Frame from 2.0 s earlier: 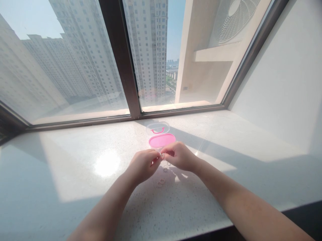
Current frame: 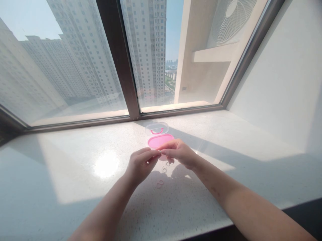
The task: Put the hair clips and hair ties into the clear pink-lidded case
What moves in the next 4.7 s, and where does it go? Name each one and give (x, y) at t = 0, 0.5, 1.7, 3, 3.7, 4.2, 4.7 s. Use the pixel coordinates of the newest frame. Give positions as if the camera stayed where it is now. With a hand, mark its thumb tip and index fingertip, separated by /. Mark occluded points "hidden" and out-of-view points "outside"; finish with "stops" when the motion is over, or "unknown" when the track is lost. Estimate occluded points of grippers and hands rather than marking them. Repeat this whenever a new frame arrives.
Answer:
small pale hair clip: (160, 152) (161, 151) (169, 138) (172, 138) (170, 138) (171, 141) (171, 141)
left hand: (157, 155)/(161, 156) (158, 155)/(161, 155) (156, 153)/(157, 147) (157, 154)/(158, 149) (157, 154)/(158, 149) (161, 166)/(164, 168) (163, 170)/(167, 173)
right hand: (161, 152)/(156, 152) (161, 153)/(158, 148) (170, 137)/(168, 137) (175, 140)/(170, 138) (173, 140)/(169, 139) (170, 160)/(168, 163) (170, 165)/(171, 165)

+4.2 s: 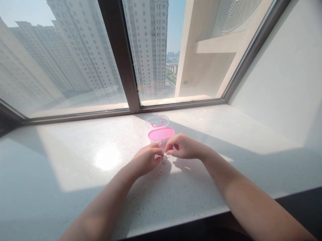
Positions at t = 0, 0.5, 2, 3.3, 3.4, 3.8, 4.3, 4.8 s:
small thin dark hair tie: (168, 156) (167, 156) (166, 155) (167, 155) (166, 156) (165, 154) (162, 144) (161, 143)
small thin dark hair tie: (164, 162) (164, 162) hidden (157, 159) (157, 156) (159, 155) (159, 144) (159, 142)
left hand: (161, 158)/(164, 159) (163, 162)/(167, 165) (154, 176)/(153, 176) (154, 159)/(157, 160) (154, 158)/(156, 159) (158, 156)/(157, 159) (160, 147)/(159, 149) (160, 145)/(160, 147)
right hand: (170, 152)/(168, 155) (169, 157)/(171, 157) (171, 157)/(167, 156) (171, 156)/(167, 157) (170, 157)/(166, 157) (171, 155)/(161, 155) (164, 148)/(160, 144) (163, 149)/(161, 151)

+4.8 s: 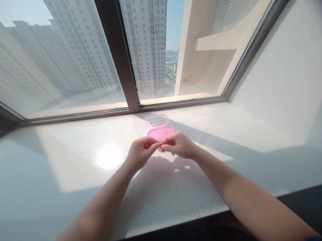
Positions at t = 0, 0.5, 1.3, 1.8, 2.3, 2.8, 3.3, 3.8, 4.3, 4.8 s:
right hand: (162, 148)/(160, 150) (162, 146)/(162, 150) (163, 142)/(164, 147) (163, 142)/(166, 147) (163, 143)/(167, 147) (163, 142)/(166, 147) stops

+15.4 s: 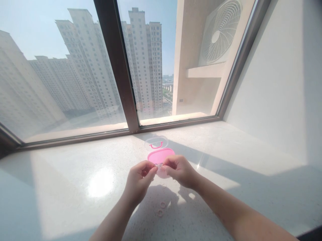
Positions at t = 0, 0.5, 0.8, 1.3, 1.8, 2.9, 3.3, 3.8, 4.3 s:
small thin dark hair tie: (162, 165) (161, 165) (161, 165) (161, 165) (162, 163) (162, 164) (161, 165) (162, 165) (165, 159)
small thin dark hair tie: (157, 166) (157, 166) (157, 166) (157, 166) (157, 166) (157, 166) (157, 165) (156, 165) (151, 162)
right hand: (163, 168)/(167, 173) (164, 168)/(167, 173) (164, 169)/(167, 173) (164, 168)/(167, 174) (164, 167)/(166, 172) (164, 167)/(166, 172) (164, 169)/(166, 174) (165, 167)/(166, 173) (167, 162)/(169, 167)

